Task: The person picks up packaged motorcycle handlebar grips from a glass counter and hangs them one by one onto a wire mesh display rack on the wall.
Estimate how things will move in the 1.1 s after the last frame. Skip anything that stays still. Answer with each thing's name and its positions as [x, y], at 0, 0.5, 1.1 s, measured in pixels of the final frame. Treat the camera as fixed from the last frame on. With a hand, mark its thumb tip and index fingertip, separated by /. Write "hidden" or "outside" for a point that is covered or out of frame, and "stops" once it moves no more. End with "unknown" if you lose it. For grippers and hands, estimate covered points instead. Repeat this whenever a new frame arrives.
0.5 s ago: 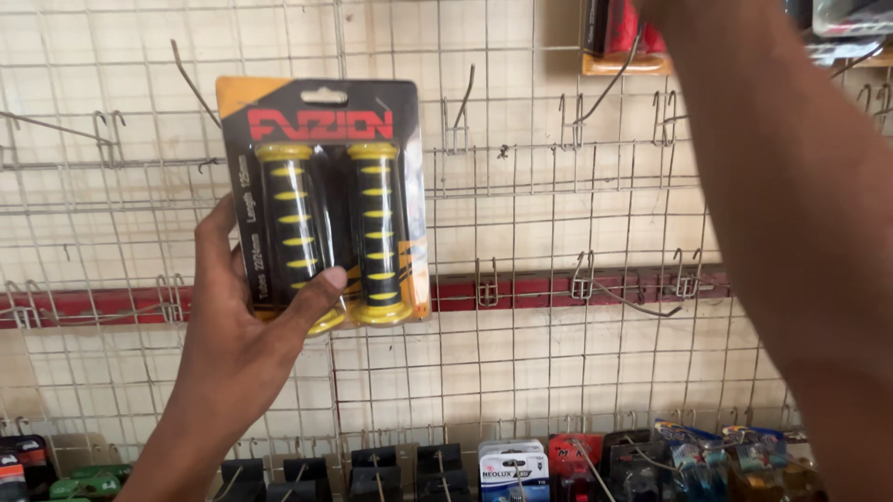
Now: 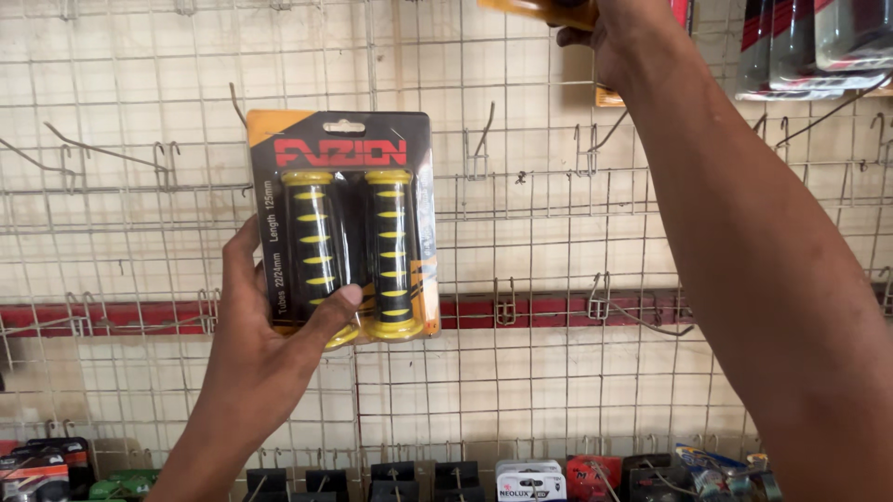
yellow and black handlebar grip pack: [346, 226] [346, 223] [344, 166]
blue handlebar grip pack: [537, 8] outside hidden
left hand: [351, 288]/[272, 214] [352, 281]/[271, 209] [355, 233]/[270, 159]

